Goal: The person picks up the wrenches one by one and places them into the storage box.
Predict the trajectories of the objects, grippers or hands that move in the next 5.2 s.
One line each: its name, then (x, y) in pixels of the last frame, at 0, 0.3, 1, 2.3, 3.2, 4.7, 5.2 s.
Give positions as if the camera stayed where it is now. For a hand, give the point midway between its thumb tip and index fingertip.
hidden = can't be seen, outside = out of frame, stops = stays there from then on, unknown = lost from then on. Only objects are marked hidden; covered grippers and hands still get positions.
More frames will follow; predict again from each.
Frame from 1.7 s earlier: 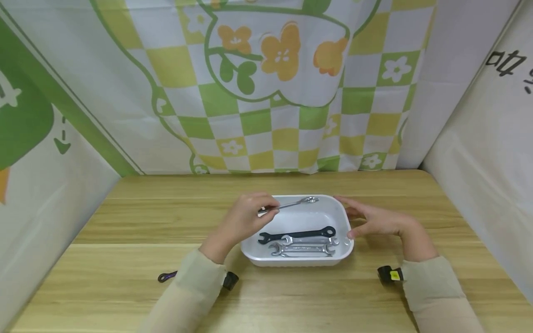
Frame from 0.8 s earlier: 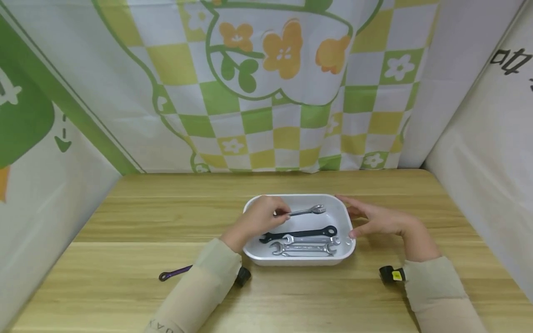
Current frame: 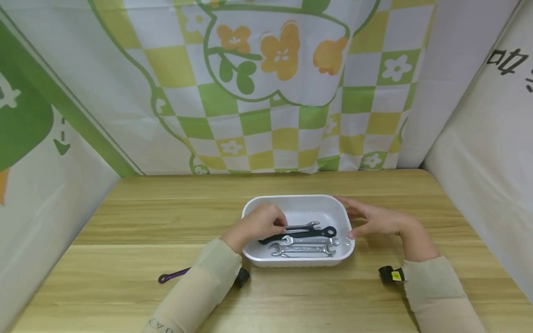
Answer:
left hand: (278, 230) (278, 230) (280, 227) (238, 216) (202, 249) (202, 263) (203, 257)

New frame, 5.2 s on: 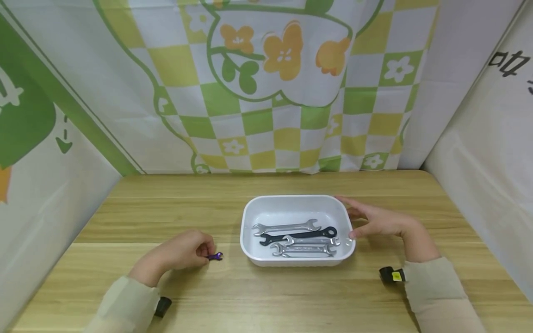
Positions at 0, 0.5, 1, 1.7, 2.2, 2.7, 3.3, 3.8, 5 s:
small purple wrench: (193, 262) (188, 256) (185, 249) (194, 237) (213, 227) (240, 221) (271, 224) (275, 222) (275, 227)
left hand: (204, 256) (200, 254) (196, 248) (204, 233) (223, 225) (250, 223) (278, 226) (283, 221) (283, 225)

